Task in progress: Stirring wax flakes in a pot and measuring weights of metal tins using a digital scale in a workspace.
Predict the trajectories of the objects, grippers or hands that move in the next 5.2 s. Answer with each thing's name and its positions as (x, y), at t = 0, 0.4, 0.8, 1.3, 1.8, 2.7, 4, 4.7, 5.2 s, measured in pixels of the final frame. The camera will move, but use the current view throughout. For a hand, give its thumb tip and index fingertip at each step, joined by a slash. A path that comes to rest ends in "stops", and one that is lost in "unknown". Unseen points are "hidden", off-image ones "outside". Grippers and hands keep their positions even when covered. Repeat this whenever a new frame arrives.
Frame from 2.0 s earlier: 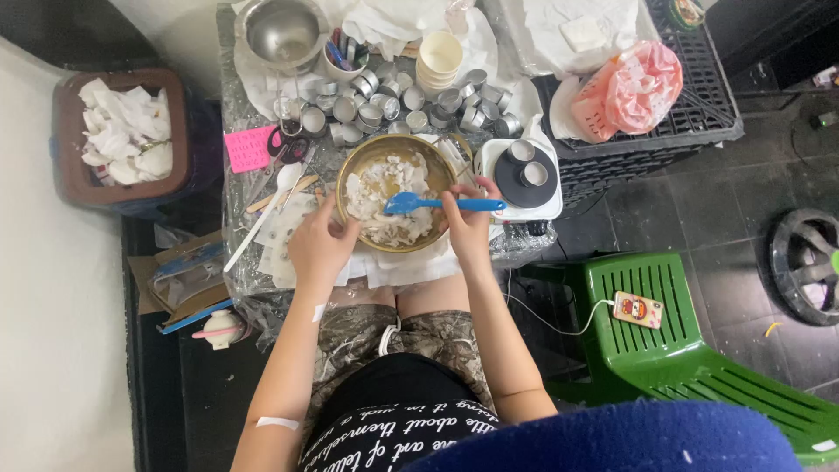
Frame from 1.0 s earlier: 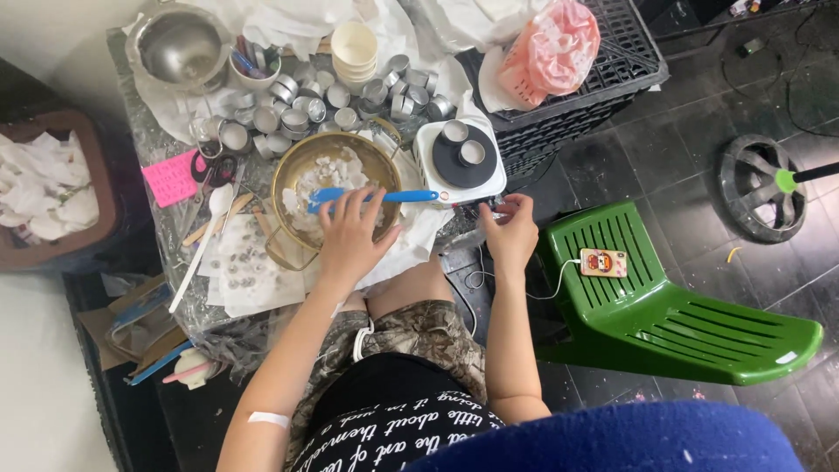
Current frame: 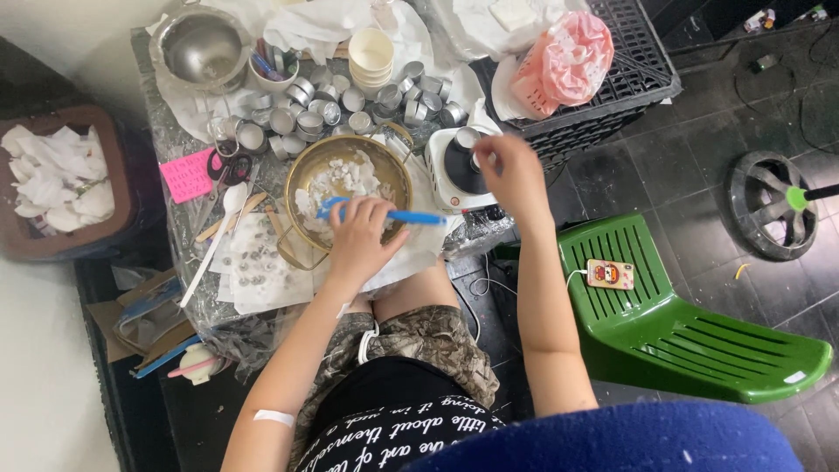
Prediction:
blue silicone spatula: (385, 214) (350, 207) (331, 212) (335, 213) (335, 214) (317, 214) (380, 218) (368, 192) (417, 214)
small round metal tin: (468, 138) (468, 138) (468, 138) (466, 140) (464, 148) (461, 162) stops
metal tweezers: hidden (423, 214) (419, 215) (481, 136) (480, 144) (422, 222) hidden hidden hidden
left hand: (406, 234)/(390, 209) (357, 213)/(348, 204) (337, 215)/(332, 208) (340, 216)/(333, 209) (340, 217)/(334, 209) (326, 219)/(323, 211) (310, 239)/(279, 207) stops
right hand: (480, 157)/(478, 148) (426, 216)/(426, 208) (426, 219)/(435, 219) (493, 136)/(495, 130) (494, 139)/(498, 135) (427, 228)/(433, 227) (406, 217)/(407, 216) (391, 189)/(393, 193) (438, 194)/(437, 202)

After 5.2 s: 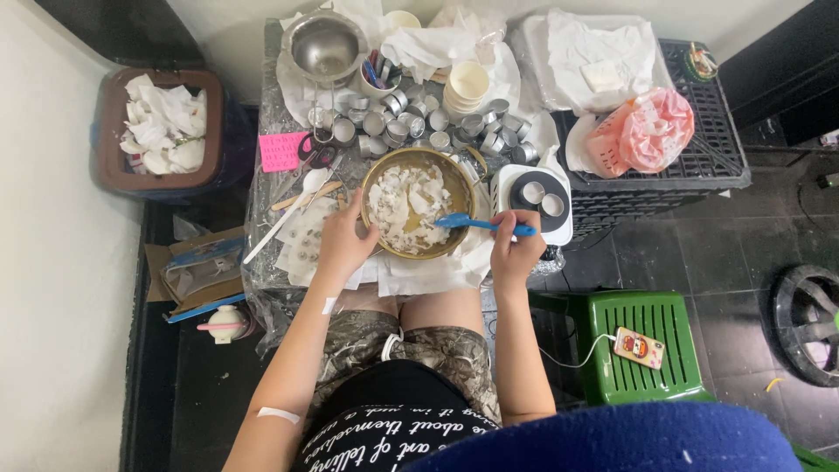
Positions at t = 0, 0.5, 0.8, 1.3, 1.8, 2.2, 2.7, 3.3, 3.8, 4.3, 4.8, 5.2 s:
blue silicone spatula: (482, 224) (486, 228) (459, 198) (476, 210) (451, 197) (469, 214) (459, 209) (453, 220) (462, 215) (448, 223) (470, 236) (444, 200)
right hand: (509, 211)/(504, 218) (519, 220)/(514, 224) (480, 201)/(478, 202) (489, 203)/(502, 201) (465, 198)/(474, 198) (478, 220)/(488, 218) (465, 224)/(472, 222) (471, 228)/(461, 226) (472, 224)/(466, 218) (469, 227)/(466, 224) (487, 228)/(482, 235) (455, 196)/(452, 203)

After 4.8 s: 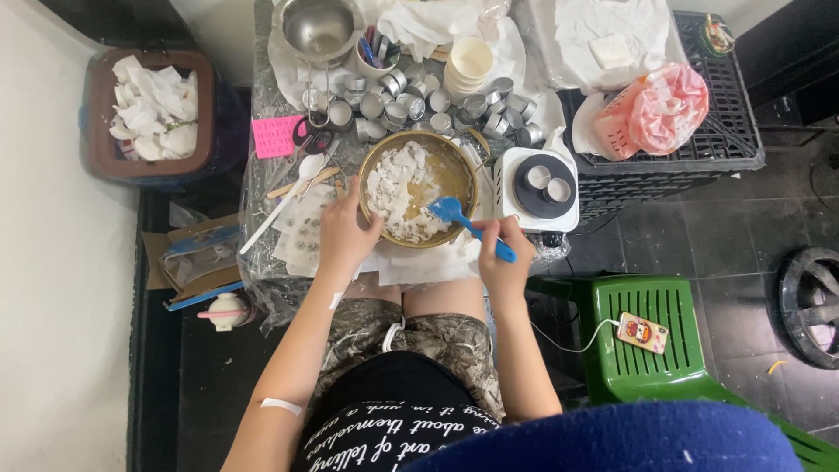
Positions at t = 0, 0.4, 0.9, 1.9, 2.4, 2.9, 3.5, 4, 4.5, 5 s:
blue silicone spatula: (472, 228) (444, 191) (455, 186) (445, 225) (474, 228) (479, 220) (465, 214) (449, 209) (445, 206) (465, 218)
right hand: (489, 220)/(484, 228) (456, 186)/(452, 194) (476, 174)/(468, 186) (460, 210)/(458, 219) (505, 204)/(487, 227) (499, 189)/(485, 213) (469, 176)/(465, 199) (442, 169)/(448, 188) (443, 168)/(446, 189) (498, 188)/(482, 207)

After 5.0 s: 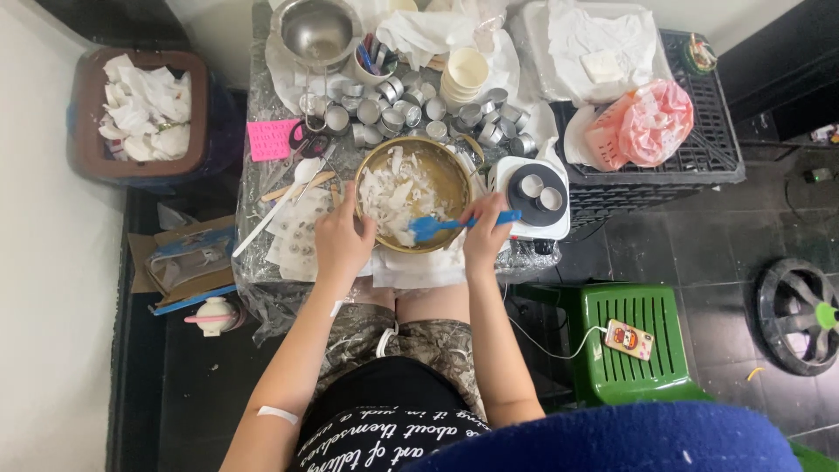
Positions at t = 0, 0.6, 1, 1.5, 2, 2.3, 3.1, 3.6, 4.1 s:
blue silicone spatula: (463, 223) (443, 211) (412, 183) (437, 155) (449, 182) (422, 185) (417, 187) (432, 186) (449, 222)
left hand: (365, 217)/(351, 183) (372, 221)/(347, 182) (369, 223)/(346, 182) (370, 223)/(349, 183) (371, 220)/(351, 182) (369, 223)/(346, 184) (372, 225)/(353, 185) (370, 225)/(352, 186) (384, 239)/(362, 191)
right hand: (495, 194)/(479, 213) (469, 191)/(455, 204) (413, 164)/(415, 180) (453, 128)/(440, 148) (475, 154)/(459, 176) (449, 155)/(434, 178) (426, 161)/(420, 181) (450, 159)/(437, 180) (471, 203)/(457, 221)

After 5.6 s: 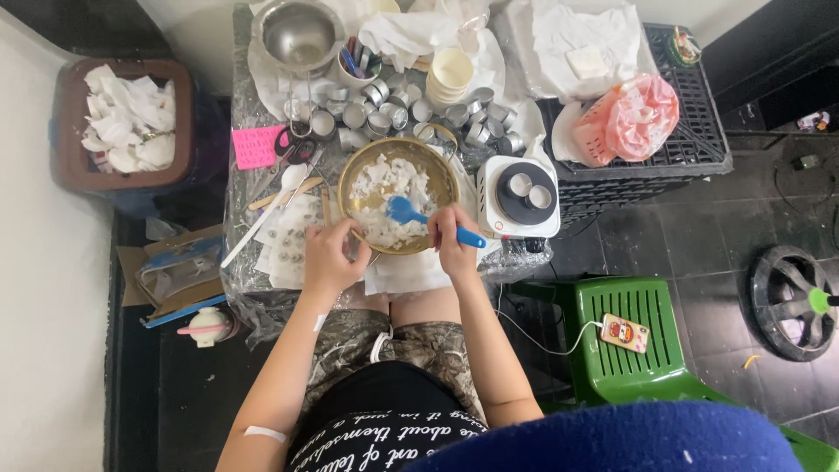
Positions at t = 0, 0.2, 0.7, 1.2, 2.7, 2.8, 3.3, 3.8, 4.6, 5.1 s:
blue silicone spatula: (435, 224) (449, 233) (465, 208) (419, 237) (423, 213) (427, 211) (420, 217) stops
pink-handled needle tool: hidden hidden hidden hidden hidden hidden hidden (305, 183) (443, 232) (584, 199)
left hand: (365, 243)/(360, 237) (363, 243)/(360, 235) (359, 245)/(361, 236) (359, 246)/(360, 234) (331, 216)/(331, 213) (307, 202)/(303, 195) (328, 182)/(329, 173) (325, 175)/(321, 171) (414, 216)/(414, 214) (391, 225)/(389, 216)
right hand: (452, 209)/(443, 229) (464, 215)/(453, 235) (489, 196)/(471, 214) (419, 233)/(417, 246) (411, 233)/(422, 210) (445, 232)/(428, 206) (432, 224)/(423, 218) (411, 243)/(406, 233) (436, 234)/(437, 228) (583, 193)/(579, 189)

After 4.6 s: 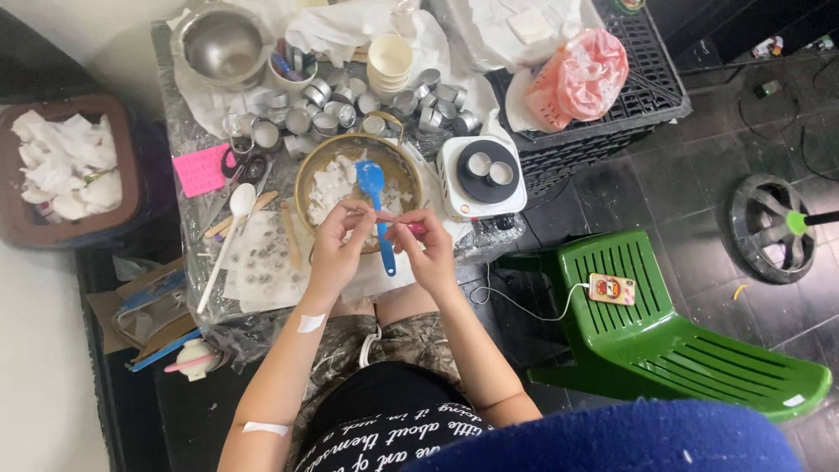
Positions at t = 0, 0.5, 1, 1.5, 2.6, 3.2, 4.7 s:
pink-handled needle tool: (404, 226) (538, 168) (506, 162) (495, 151) (531, 154) (526, 153) (529, 142)
left hand: (370, 214)/(371, 212) (352, 228)/(348, 219) (350, 235)/(338, 216) stops
right hand: (398, 228)/(399, 222) (536, 162)/(532, 159) (505, 161)/(504, 161) (487, 147)/(500, 154) (529, 154)/(537, 153) (520, 152)/(528, 156) (523, 140)/(531, 144)

